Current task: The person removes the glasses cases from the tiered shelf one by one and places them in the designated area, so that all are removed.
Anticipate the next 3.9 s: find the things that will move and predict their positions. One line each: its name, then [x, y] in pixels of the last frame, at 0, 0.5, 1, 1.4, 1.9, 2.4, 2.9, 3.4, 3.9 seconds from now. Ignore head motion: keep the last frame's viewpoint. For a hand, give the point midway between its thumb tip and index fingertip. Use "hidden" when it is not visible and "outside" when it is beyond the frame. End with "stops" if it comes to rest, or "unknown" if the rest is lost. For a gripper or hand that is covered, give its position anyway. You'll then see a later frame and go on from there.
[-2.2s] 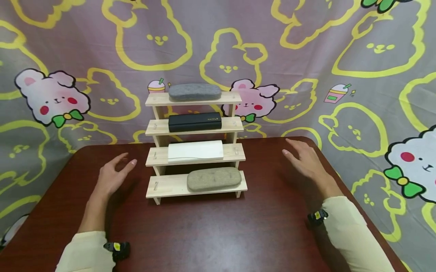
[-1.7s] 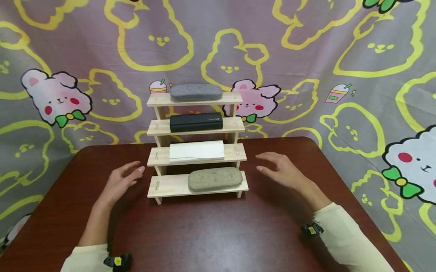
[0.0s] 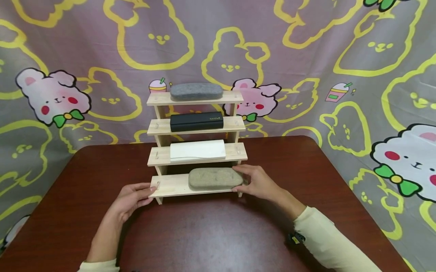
tan oval glasses case: [216, 178] [216, 178] [218, 181] [219, 181] [220, 181] [225, 178] [227, 176] [231, 172] [237, 166]
right hand: [232, 180] [231, 181] [233, 184] [234, 184] [236, 183] [241, 179] [243, 177] [248, 172] [255, 168]

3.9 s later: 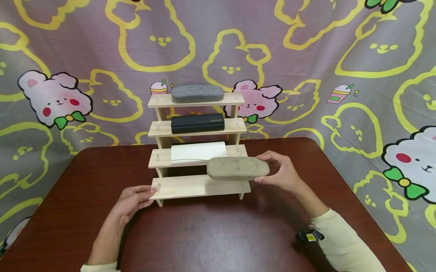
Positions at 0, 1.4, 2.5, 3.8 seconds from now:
tan oval glasses case: [238, 168] [268, 146] [289, 141] [296, 147]
right hand: [256, 170] [286, 151] [303, 146] [309, 152]

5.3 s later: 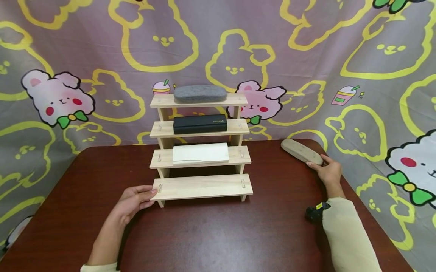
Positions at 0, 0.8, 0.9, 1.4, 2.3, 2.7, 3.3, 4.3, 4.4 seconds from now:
right hand: [316, 159] [320, 158] [321, 158] [320, 158] [320, 158] [320, 157] [323, 151] [306, 146] [305, 145]

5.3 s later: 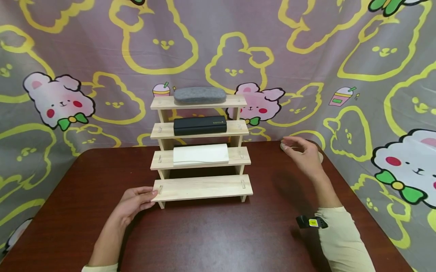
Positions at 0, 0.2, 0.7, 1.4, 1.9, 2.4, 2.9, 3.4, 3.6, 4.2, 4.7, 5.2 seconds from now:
right hand: [284, 143] [279, 145] [267, 150] [251, 153] [239, 150] [227, 153] [223, 153] [220, 153] [220, 154] [221, 157] [224, 158] [225, 158]

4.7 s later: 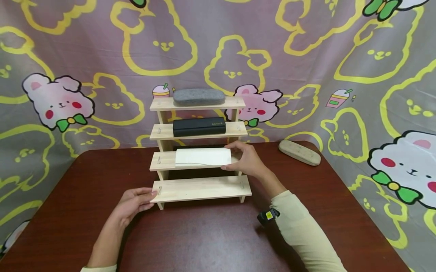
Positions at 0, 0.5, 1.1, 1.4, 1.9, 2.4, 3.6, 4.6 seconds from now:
white rectangular glasses case: [203, 157] [204, 157] [207, 157] [209, 156] [215, 151] [225, 147] [246, 142] [262, 140]
right hand: [223, 159] [224, 158] [227, 159] [230, 157] [237, 153] [247, 150] [268, 148] [282, 148]

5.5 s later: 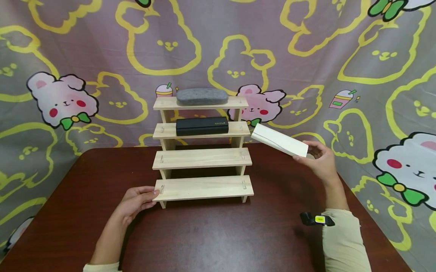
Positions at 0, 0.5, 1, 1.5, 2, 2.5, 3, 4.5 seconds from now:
white rectangular glasses case: [279, 141] [287, 145] [291, 150] [294, 155] [295, 160] stops
right hand: [299, 150] [305, 155] [309, 161] [311, 166] [311, 170] [312, 172] [313, 171] [315, 169]

